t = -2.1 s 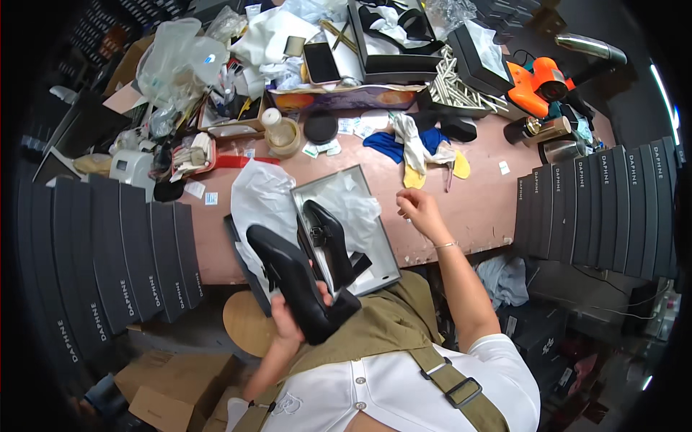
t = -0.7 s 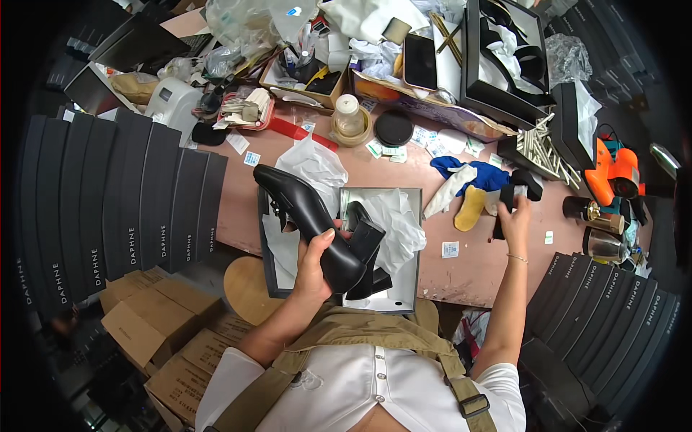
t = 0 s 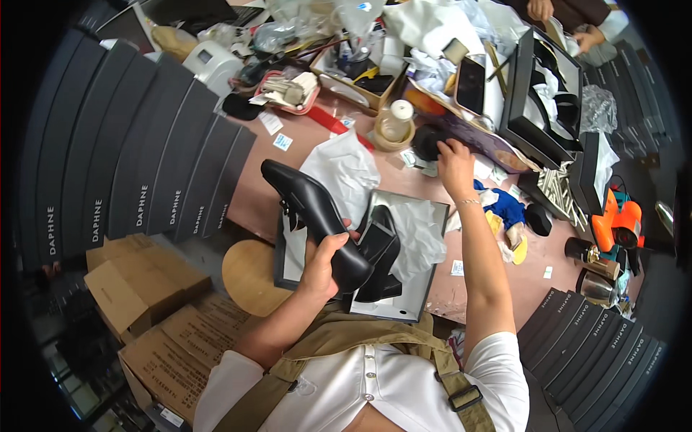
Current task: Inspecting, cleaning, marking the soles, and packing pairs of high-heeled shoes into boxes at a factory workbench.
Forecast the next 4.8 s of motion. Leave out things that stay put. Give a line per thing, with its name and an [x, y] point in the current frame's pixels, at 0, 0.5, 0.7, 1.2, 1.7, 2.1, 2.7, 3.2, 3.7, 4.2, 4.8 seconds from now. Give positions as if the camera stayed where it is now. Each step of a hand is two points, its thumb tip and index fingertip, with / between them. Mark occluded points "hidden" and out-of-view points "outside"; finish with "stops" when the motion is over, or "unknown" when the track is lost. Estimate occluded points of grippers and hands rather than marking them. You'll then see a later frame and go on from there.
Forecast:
black heeled loafer with buckle: [319, 224] [315, 255] [296, 245] [309, 265] [334, 288] [341, 288] [342, 289] [342, 290] [343, 290] [342, 281] [353, 273]
black polishing sponge: [435, 143] [377, 303] [391, 300] [377, 277] [372, 320] [375, 329] [374, 330] [375, 331] [374, 331] [465, 257] [447, 268]
white wiping cloth: [454, 220] [454, 220] [454, 220] [454, 220] [454, 220] [454, 220] [454, 220] [454, 220] [454, 220] [454, 220] [464, 207]
left hand: [342, 236]/[341, 219] [332, 266]/[336, 256] [316, 260]/[326, 248] [324, 283]/[330, 272] [346, 318]/[349, 289] [354, 326]/[355, 294] [354, 327]/[355, 293] [354, 329]/[356, 296] [353, 327]/[354, 295] [353, 306]/[357, 291] [368, 301]/[365, 281]
right hand: [442, 158]/[442, 143] [374, 310]/[361, 294] [389, 320]/[380, 305] [376, 295]/[370, 279] [359, 342]/[374, 304] [362, 341]/[372, 308] [360, 342]/[370, 311] [360, 343]/[368, 313] [361, 342]/[368, 313] [460, 260]/[473, 252] [490, 188]/[489, 197]

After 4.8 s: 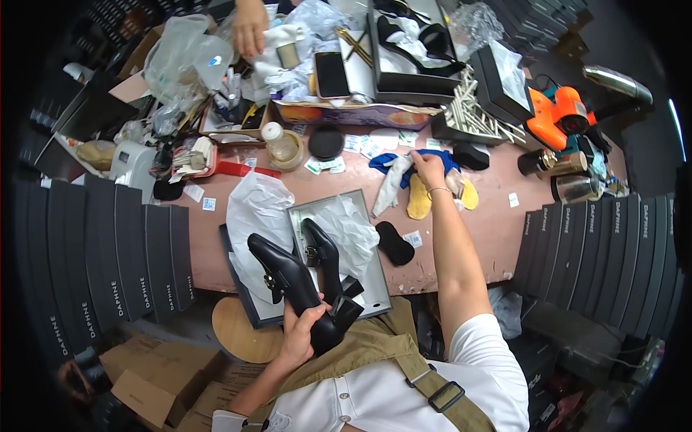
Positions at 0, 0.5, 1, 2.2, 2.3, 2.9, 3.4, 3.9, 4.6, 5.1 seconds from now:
black heeled loafer with buckle: [296, 288] [270, 283] [257, 285] [266, 296] [263, 298] [269, 307] [282, 313] [288, 311] stops
white wiping cloth: [391, 184] [389, 217] [319, 201] [338, 129] [296, 131] [310, 352] [316, 363] [316, 365] [310, 355] [314, 359]
clear bottle with white cap: [278, 141] [278, 141] [278, 141] [302, 137] [282, 145] [276, 147] stops
left hand: [319, 308]/[313, 291] [288, 298]/[293, 283] [277, 299]/[273, 281] [279, 311]/[285, 302] [277, 315]/[284, 306] [283, 325]/[289, 314] [298, 336]/[299, 317] [305, 339]/[303, 312] stops
right hand: [411, 155]/[415, 163] [389, 189]/[389, 196] [314, 180]/[315, 171] [334, 127]/[346, 117] [298, 137]/[304, 122] [327, 357]/[318, 348] [332, 372]/[319, 362] stops

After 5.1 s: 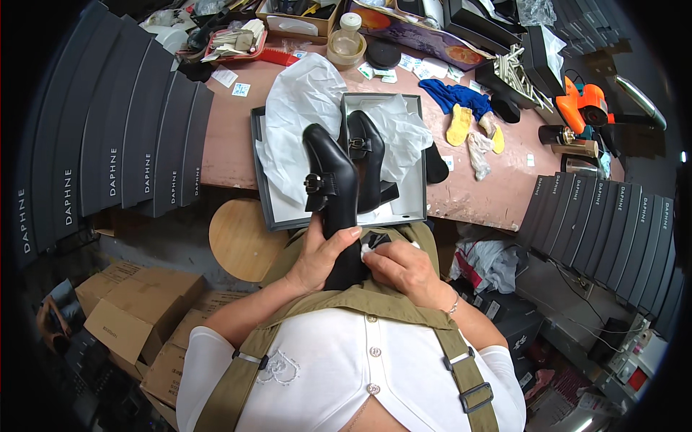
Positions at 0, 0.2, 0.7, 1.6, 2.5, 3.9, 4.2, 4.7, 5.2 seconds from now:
black heeled loafer with buckle: [336, 198] [329, 198] [332, 200] [333, 201] [331, 198] [277, 172] [279, 179] [280, 179] [286, 183]
white wiping cloth: [367, 251] [370, 261] [368, 255] [367, 259] [399, 200] [367, 207] [367, 212] [370, 213] [380, 214]
left hand: [354, 228]/[345, 205] [351, 227]/[342, 205] [353, 230]/[344, 207] [352, 229]/[344, 206] [348, 222]/[350, 212] [310, 197]/[302, 174] [320, 209]/[309, 182] [315, 205]/[313, 182] [307, 181]/[339, 164]
right hand: [375, 273]/[367, 256] [378, 279]/[371, 265] [377, 276]/[371, 260] [376, 277]/[369, 262] [405, 220]/[403, 209] [346, 216]/[349, 174] [344, 224]/[346, 181] [353, 222]/[353, 179] [383, 208]/[379, 193]

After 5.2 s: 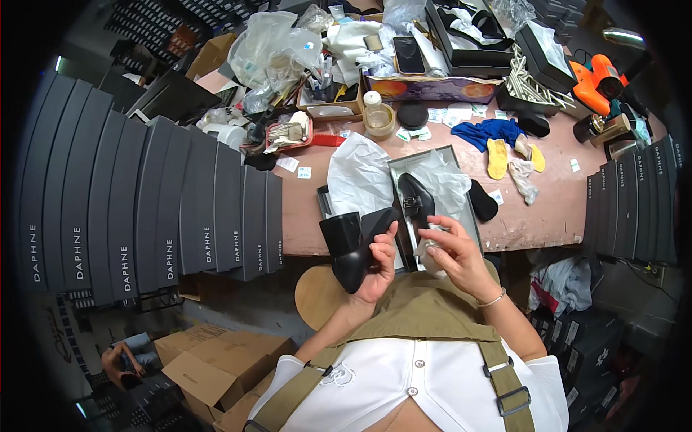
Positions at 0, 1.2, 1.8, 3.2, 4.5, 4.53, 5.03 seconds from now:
black heeled loafer with buckle: [354, 244] [371, 184] stops
black heeled loafer with buckle: [416, 204] [416, 204] [430, 220] [406, 270] [385, 234] [387, 235] [391, 219]
white wiping cloth: [430, 257] [493, 236] [501, 238] [447, 241] [390, 196] [389, 196] [473, 115]
left hand: [370, 241]/[394, 223] [388, 231]/[396, 212] [432, 215]/[443, 213] [411, 257]/[410, 249] [385, 217]/[392, 218] [386, 217]/[394, 219] [382, 201]/[402, 200]
right hand: [433, 252]/[426, 240] [489, 223]/[491, 221] [504, 227]/[504, 222] [455, 252]/[455, 243] [414, 202]/[411, 189] [407, 206]/[404, 195] [478, 127]/[481, 116]

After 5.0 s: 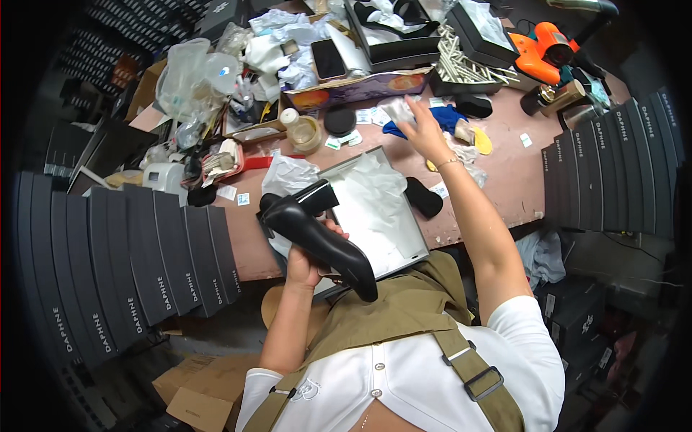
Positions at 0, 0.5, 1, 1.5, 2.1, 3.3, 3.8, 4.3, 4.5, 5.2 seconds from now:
black heeled loafer with buckle: [268, 203] [268, 203] [268, 203] [268, 203] [268, 203] [291, 227] [283, 236] [280, 232] stops
black heeled loafer with buckle: [321, 241] [339, 245] [361, 234] [377, 247] [364, 263] [362, 216] [360, 209] stops
white wiping cloth: [397, 111] [410, 166] [380, 184] [372, 179] [395, 147] [389, 135] stops
left hand: [305, 228]/[327, 222] [319, 229]/[348, 229] [346, 212]/[360, 211] [380, 225]/[382, 225] [370, 247]/[371, 240] [308, 236]/[293, 230] [311, 237]/[316, 233] [316, 245]/[324, 243] stops
right hand: [403, 123]/[406, 111] [420, 203]/[417, 182] [369, 212]/[367, 204] [371, 187]/[375, 190] [402, 152]/[400, 145] [372, 225]/[374, 205] [271, 122]/[271, 116] [258, 91]/[262, 89] [261, 83]/[264, 82] [253, 77]/[257, 74]

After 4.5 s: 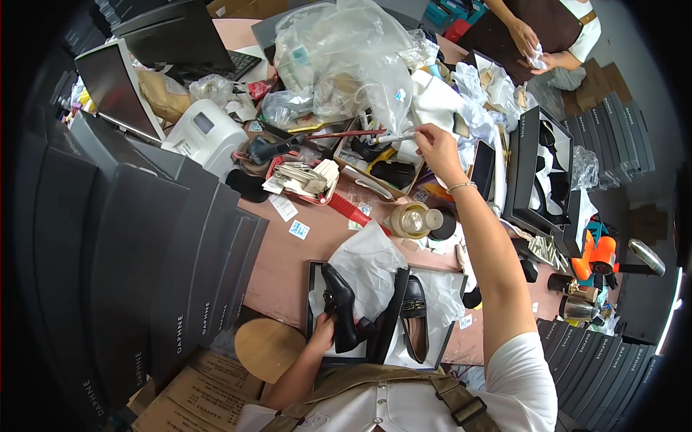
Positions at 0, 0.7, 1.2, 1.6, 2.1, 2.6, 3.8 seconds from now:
black heeled loafer with buckle: [342, 308] [341, 308] [341, 307] [343, 306] [336, 309] [362, 373] [364, 376]
white marker pen with black tip: [397, 137] hidden hidden hidden [457, 279] [444, 348] [507, 345]
left hand: [339, 311]/[347, 311] [339, 311]/[347, 311] [338, 310]/[347, 312] [340, 308]/[349, 310] [336, 306]/[345, 306] [358, 364]/[381, 362] [362, 370]/[379, 374]
right hand: [417, 135]/[416, 134] [413, 119]/[415, 117] [405, 116]/[404, 115] [394, 119]/[396, 114] [488, 262]/[482, 259] [473, 342]/[466, 337] [544, 325]/[536, 315]

